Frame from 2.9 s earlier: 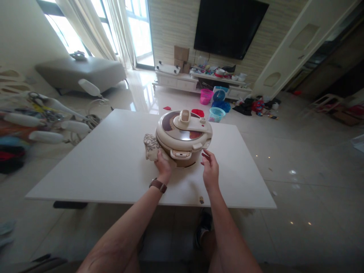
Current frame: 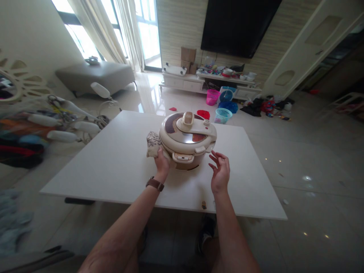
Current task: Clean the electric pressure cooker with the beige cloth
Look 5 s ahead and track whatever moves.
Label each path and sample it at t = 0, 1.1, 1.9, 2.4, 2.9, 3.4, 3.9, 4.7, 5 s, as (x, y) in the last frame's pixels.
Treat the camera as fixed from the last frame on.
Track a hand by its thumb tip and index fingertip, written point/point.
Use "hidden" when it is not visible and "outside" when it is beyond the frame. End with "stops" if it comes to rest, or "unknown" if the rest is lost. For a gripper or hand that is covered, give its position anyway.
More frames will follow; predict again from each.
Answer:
beige patterned cloth: (154, 145) (154, 145) (176, 170) (185, 176) (198, 185) (245, 152) (222, 160) (200, 167) (203, 165)
left hand: (159, 147)/(159, 142) (160, 146)/(159, 141) (186, 171)/(185, 166) unknown
right hand: (220, 158)/(217, 156) (227, 156)/(224, 150) (214, 156)/(210, 153) (218, 156)/(216, 155) (210, 190)/(204, 182) (229, 159)/(239, 152) unknown

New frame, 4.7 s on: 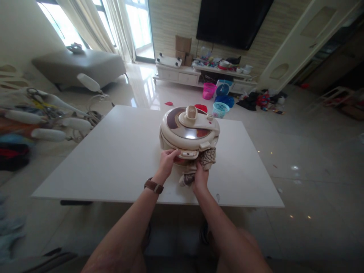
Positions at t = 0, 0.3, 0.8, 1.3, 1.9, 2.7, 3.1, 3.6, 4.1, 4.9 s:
beige patterned cloth: (203, 162) (206, 160) (209, 157) (204, 160) (218, 153) (211, 155) (205, 160) (218, 150) (216, 151) (216, 153)
electric pressure cooker: (189, 135) (189, 135) (189, 135) (189, 135) (189, 135) (189, 135) (189, 135) (189, 135) (189, 135) (173, 138)
left hand: (181, 151)/(181, 155) (182, 151)/(181, 155) (180, 152)/(179, 157) (180, 151)/(179, 160) (182, 151)/(179, 160) (182, 150)/(179, 159) (183, 149)/(179, 159) (183, 149)/(180, 159) (200, 156)/(198, 162) (152, 152)/(149, 158)
right hand: (198, 161)/(199, 159) (197, 161)/(198, 160) (203, 156)/(204, 156) (194, 161)/(195, 161) (216, 152)/(218, 149) (206, 155)/(209, 153) (199, 160)/(202, 159) (213, 152)/(216, 150) (211, 152)/(212, 151) (218, 150)/(220, 147)

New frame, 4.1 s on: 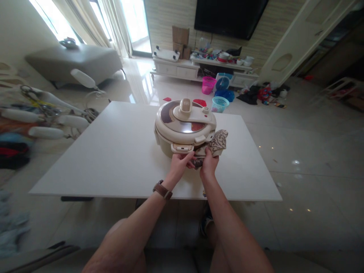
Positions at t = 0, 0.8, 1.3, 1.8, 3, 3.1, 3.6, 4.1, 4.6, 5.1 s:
beige patterned cloth: (213, 146) (212, 147) (209, 148) (210, 148) (219, 142) (223, 145) (197, 156) (157, 148) (166, 122) (174, 119)
electric pressure cooker: (185, 130) (168, 133) (165, 134) (161, 143) (186, 130) stops
left hand: (195, 151)/(194, 157) (146, 147)/(144, 154) (176, 152)/(178, 158) (139, 165)/(140, 171) unknown
right hand: (207, 147)/(209, 146) (215, 144)/(217, 142) (210, 145)/(213, 143) (211, 144)/(214, 141) (217, 141)/(220, 139) (223, 143)/(227, 140) (207, 158)/(205, 151) (194, 158)/(193, 147) (201, 151)/(199, 148) (204, 147)/(202, 143)

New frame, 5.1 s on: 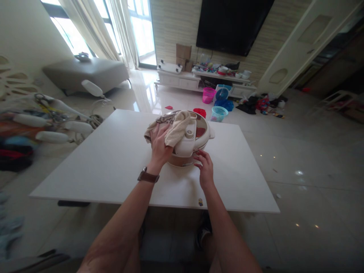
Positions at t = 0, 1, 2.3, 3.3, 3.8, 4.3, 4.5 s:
beige patterned cloth: (172, 128) (171, 134) (163, 141) (163, 156) (169, 164) (173, 164) (174, 165)
left hand: (175, 137)/(175, 127) (177, 145)/(177, 136) (170, 151)/(167, 140) (171, 162)/(172, 160) (174, 163)/(174, 158) unknown

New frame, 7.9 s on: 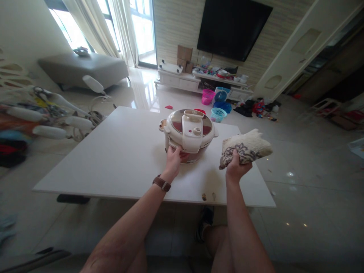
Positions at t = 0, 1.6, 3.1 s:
beige patterned cloth: (245, 149) (202, 152) (208, 153)
left hand: (183, 145)/(180, 145) (173, 147)/(172, 147) unknown
right hand: (235, 149)/(239, 149) (191, 163)/(194, 156) (204, 155)/(204, 153)

